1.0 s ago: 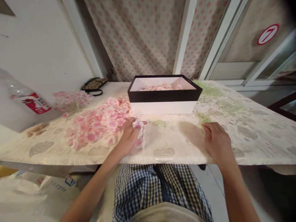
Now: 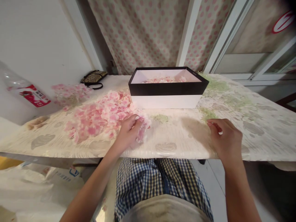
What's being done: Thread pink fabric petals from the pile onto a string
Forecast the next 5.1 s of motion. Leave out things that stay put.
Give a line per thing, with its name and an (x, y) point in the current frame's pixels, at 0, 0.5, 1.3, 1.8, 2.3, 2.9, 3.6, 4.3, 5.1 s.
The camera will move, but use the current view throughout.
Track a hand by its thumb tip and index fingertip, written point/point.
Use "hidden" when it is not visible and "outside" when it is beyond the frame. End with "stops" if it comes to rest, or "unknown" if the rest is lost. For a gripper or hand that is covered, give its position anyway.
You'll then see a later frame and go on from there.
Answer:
pink fabric blossom: (143, 121) (145, 119) (167, 135) (166, 136) (172, 152) (190, 134) (191, 130) (192, 150) (188, 187)
thin pale green string stem: hidden hidden hidden hidden hidden hidden hidden (172, 137) (172, 178)
right hand: (212, 125)/(208, 123) (205, 124)/(203, 123) (174, 140)/(175, 142) (188, 143)/(188, 146) (176, 155)/(176, 159) (189, 135)/(187, 136) (189, 131)/(191, 130) (190, 148)/(192, 146) (192, 176)/(186, 191)

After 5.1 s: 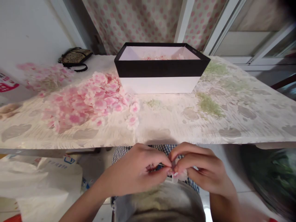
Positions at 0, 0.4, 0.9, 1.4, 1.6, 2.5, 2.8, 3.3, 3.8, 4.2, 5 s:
pink fabric blossom: (178, 174) (179, 183) (181, 119) (169, 122) stops
pink fabric blossom: (133, 121) (133, 121) (133, 121) (130, 122) (131, 121) (130, 125) (130, 126) (130, 126) (140, 136) (144, 137) (145, 141)
thin pale green string stem: (163, 165) (162, 149) (161, 133) (161, 120) stops
left hand: (168, 168)/(172, 176) (169, 175)/(172, 185) (171, 121)/(180, 119) (127, 124)/(128, 120) (132, 125)/(135, 120) (132, 127)/(133, 112) (130, 125)/(130, 110) (132, 123)/(127, 108) (138, 136)/(130, 117) (143, 140)/(134, 120) (144, 142)/(137, 123)
right hand: (183, 162)/(176, 178) (184, 171)/(177, 188) (203, 116)/(200, 113) (204, 115)/(202, 116) (204, 113)/(203, 112) (141, 134)/(133, 138) (140, 138)/(134, 144) (138, 142)/(135, 149) (144, 140)/(143, 142) (147, 144)/(149, 147) (148, 144)/(150, 144)

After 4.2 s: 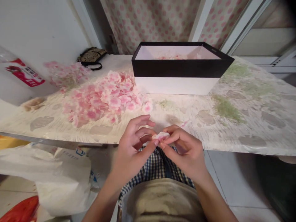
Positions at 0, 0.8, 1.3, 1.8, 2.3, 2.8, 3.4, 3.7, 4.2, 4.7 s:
pink fabric blossom: (185, 123) (185, 123) (185, 123) (184, 123) (181, 144) (184, 144) (174, 186) (182, 182) (186, 158) (182, 174)
pink fabric blossom: (160, 137) (162, 141) (181, 166) (191, 166) (202, 190) (205, 191) (208, 197) (216, 200) (214, 193) (206, 192)
thin pale green string stem: (175, 120) (175, 120) (175, 120) (178, 137) (182, 164) (185, 165) (181, 164) (185, 172) (185, 169) (185, 175)
left hand: (158, 139)/(151, 119) (160, 142)/(154, 121) (164, 130)/(174, 127) (177, 122)/(180, 129) (181, 152)/(176, 163) (176, 143)/(177, 136) (184, 167)/(183, 173) (183, 168)/(178, 170) (185, 170)/(180, 170) (185, 172)/(181, 175)
right hand: (162, 144)/(165, 147) (163, 144)/(166, 144) (182, 162)/(182, 166) (191, 164)/(193, 168) (206, 185)/(202, 194) (207, 190)/(205, 190) (207, 193)/(206, 200) (221, 200)/(215, 202) (218, 194)/(215, 193) (206, 193)/(204, 196)

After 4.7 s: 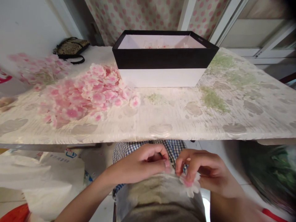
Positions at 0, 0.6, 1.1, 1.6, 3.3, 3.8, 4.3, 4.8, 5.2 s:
pink fabric blossom: (168, 168) (171, 177) (175, 182) (161, 110) (154, 98) stops
pink fabric blossom: (190, 183) (180, 173) (181, 177) (158, 92) hidden (139, 99) stops
pink fabric blossom: (135, 102) (135, 102) (135, 102) (135, 102) (135, 102) (130, 101) (159, 132) (159, 146) (161, 148)
left hand: (172, 165)/(168, 169) (171, 166)/(168, 176) (172, 171)/(169, 179) (156, 111)/(161, 114) (168, 140)/(182, 137) (132, 105)/(137, 96) (158, 128)/(157, 128) (158, 138)/(159, 132) (157, 143)/(160, 133)
right hand: (190, 183)/(188, 187) (177, 172)/(176, 175) (176, 172)/(179, 181) (212, 113)/(210, 117) (225, 112)/(228, 107) (222, 111)/(227, 110) (164, 143)/(163, 146) (161, 150)/(164, 153) (163, 147)/(166, 150)

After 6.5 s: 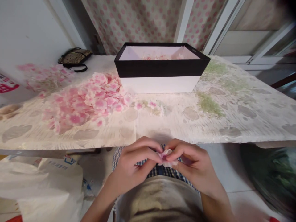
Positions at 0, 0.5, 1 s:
left hand: (158, 155)/(164, 164) (161, 154)/(158, 140) (161, 155)/(163, 148)
right hand: (165, 161)/(167, 164) (168, 156)/(168, 160) (166, 153)/(167, 150)

